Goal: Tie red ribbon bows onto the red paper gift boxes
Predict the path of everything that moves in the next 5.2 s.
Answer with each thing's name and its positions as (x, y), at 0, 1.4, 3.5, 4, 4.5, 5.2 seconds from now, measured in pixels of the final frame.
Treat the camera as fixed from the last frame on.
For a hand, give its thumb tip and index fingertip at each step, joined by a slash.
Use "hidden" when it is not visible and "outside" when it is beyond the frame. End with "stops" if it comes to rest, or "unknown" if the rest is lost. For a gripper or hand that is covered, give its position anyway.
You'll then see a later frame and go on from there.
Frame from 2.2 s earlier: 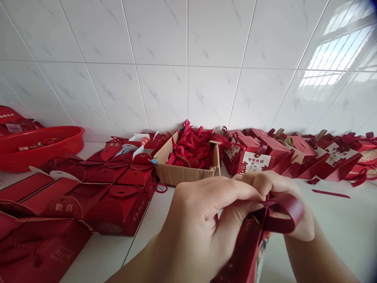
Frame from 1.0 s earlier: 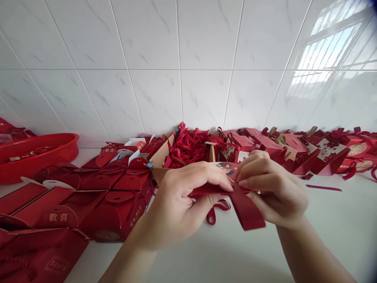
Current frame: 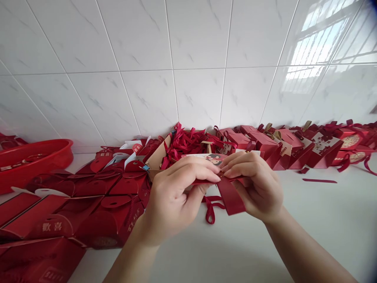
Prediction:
red gift box with wedding couple picture: (213, 167) (207, 190) (306, 184) (288, 180) (270, 176) (270, 176)
small red gift box with rounded flaps and cord handles: (111, 220) (111, 220) (111, 220) (111, 220) (111, 220) (119, 224)
left hand: (210, 180)/(221, 185) (207, 174)/(201, 170) (203, 159)/(193, 160) (195, 154)/(185, 156) (123, 148)/(111, 145) (127, 206)/(126, 193)
right hand: (230, 176)/(228, 182) (215, 179)/(217, 173) (309, 135)/(313, 141) unknown

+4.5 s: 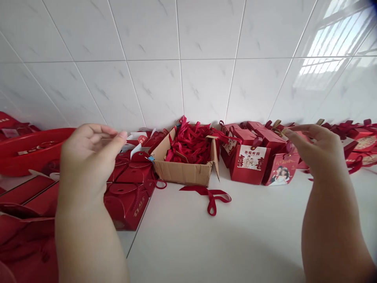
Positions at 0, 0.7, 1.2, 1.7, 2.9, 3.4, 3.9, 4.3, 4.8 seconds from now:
small red gift box with rounded flaps and cord handles: (127, 204) (123, 209) (126, 207) (139, 209) (210, 201) (210, 201) (210, 201) (210, 201) (212, 192)
long red satin ribbon: (211, 196) (211, 196) (211, 196) (211, 196) (211, 196) (211, 196) (211, 196) (234, 149) (250, 165)
left hand: (130, 137)/(119, 133) (133, 193)/(132, 181) (132, 187)/(138, 184) (149, 185)/(147, 188) (194, 157)/(192, 167) (194, 158)/(187, 173) (193, 157)/(187, 169) (209, 163)/(203, 169) (233, 210)/(225, 200)
right hand: (289, 133)/(287, 132) (270, 139)/(270, 136) unknown

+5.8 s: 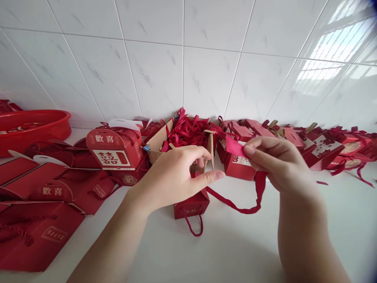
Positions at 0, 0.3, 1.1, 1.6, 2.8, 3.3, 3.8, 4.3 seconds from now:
small red gift box with rounded flaps and cord handles: (191, 204) (191, 204) (191, 198) (192, 199) (192, 199) (193, 195) stops
long red satin ribbon: (258, 193) (256, 194) (233, 211) (234, 211) (232, 207) (216, 195) (206, 182) (222, 174)
left hand: (219, 174)/(212, 167) (215, 156)/(206, 172) (187, 183)/(182, 186) (195, 188)/(191, 191) (200, 176)/(195, 186) (189, 153)/(185, 163) (191, 155)/(190, 166) (196, 166)/(185, 173)
right hand: (252, 146)/(250, 153) (228, 161)/(229, 168) (210, 178)/(224, 180) (213, 181)/(224, 181) (205, 176)/(211, 180) (200, 184)/(195, 175) (212, 173)/(195, 165) (240, 152)/(239, 165)

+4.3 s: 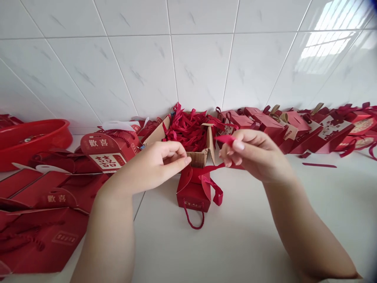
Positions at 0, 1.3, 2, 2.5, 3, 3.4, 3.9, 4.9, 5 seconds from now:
small red gift box with rounded flaps and cord handles: (194, 190) (204, 191) (203, 191) (192, 193) stops
long red satin ribbon: (212, 170) (207, 188) (188, 164) (176, 165) (175, 170) (172, 170) (168, 169) (163, 159) (163, 154)
left hand: (191, 162)/(181, 170) (187, 182)/(185, 176) (173, 148)/(175, 152) (143, 125)/(142, 131) (155, 142)/(148, 149) (142, 131)/(141, 137) (132, 127)/(131, 131) (140, 124)/(125, 93) (143, 122)/(131, 100)
right hand: (233, 143)/(235, 157) (192, 171)/(194, 180) (198, 174)/(195, 174) (219, 198)/(225, 195) (228, 178)/(233, 171) (233, 174)/(229, 177) (237, 170)/(231, 174) (234, 132)/(228, 135) (234, 129)/(230, 133)

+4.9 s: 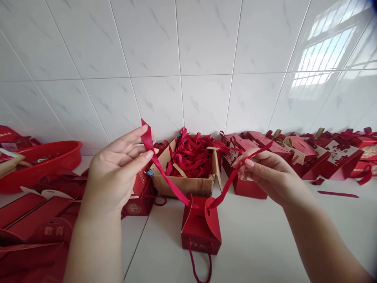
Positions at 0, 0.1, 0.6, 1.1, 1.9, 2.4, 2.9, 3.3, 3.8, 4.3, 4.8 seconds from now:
long red satin ribbon: (176, 190) (176, 184) (185, 177) (189, 177) (184, 176) (180, 177) (188, 179) (202, 158) (199, 160) (207, 168) (201, 175)
left hand: (157, 154)/(146, 127) (160, 152)/(152, 133) (184, 159)/(182, 136) (191, 166)/(178, 128) (190, 164)/(173, 124) (185, 166)/(170, 124) (192, 164)/(186, 133) (200, 163)/(196, 161) (201, 161)/(191, 144) (200, 169)/(203, 165) (193, 168)/(196, 182)
right hand: (245, 162)/(239, 164) (245, 159)/(241, 163) (234, 147)/(235, 156) (224, 141)/(221, 148) (229, 139)/(225, 149) (230, 140)/(227, 150) (227, 141)/(224, 152) (205, 154)/(204, 159) (203, 169)/(204, 177) (211, 154)/(202, 161) (209, 176)/(208, 184)

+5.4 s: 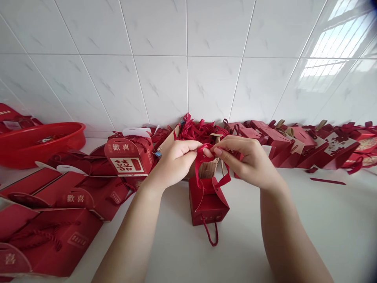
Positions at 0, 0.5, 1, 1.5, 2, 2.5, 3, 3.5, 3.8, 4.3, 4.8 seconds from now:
long red satin ribbon: (205, 153) (205, 151) (204, 149) (210, 152) (210, 178) (208, 190) (209, 185) stops
left hand: (200, 152)/(217, 156) (206, 152)/(208, 151) (204, 153)/(204, 143) (186, 149)/(188, 138) (144, 176)/(145, 163) (135, 216)/(143, 197) (152, 206)/(152, 190) (176, 202)/(175, 193) (177, 206)/(175, 192) stops
right hand: (218, 151)/(212, 159) (217, 151)/(211, 159) (217, 152)/(209, 155) (244, 146)/(239, 154) (266, 170)/(262, 176) (270, 197)/(267, 201) (263, 198)/(264, 202) (254, 201)/(252, 196) (256, 203)/(252, 196) (253, 205)/(248, 198) (251, 202)/(246, 194)

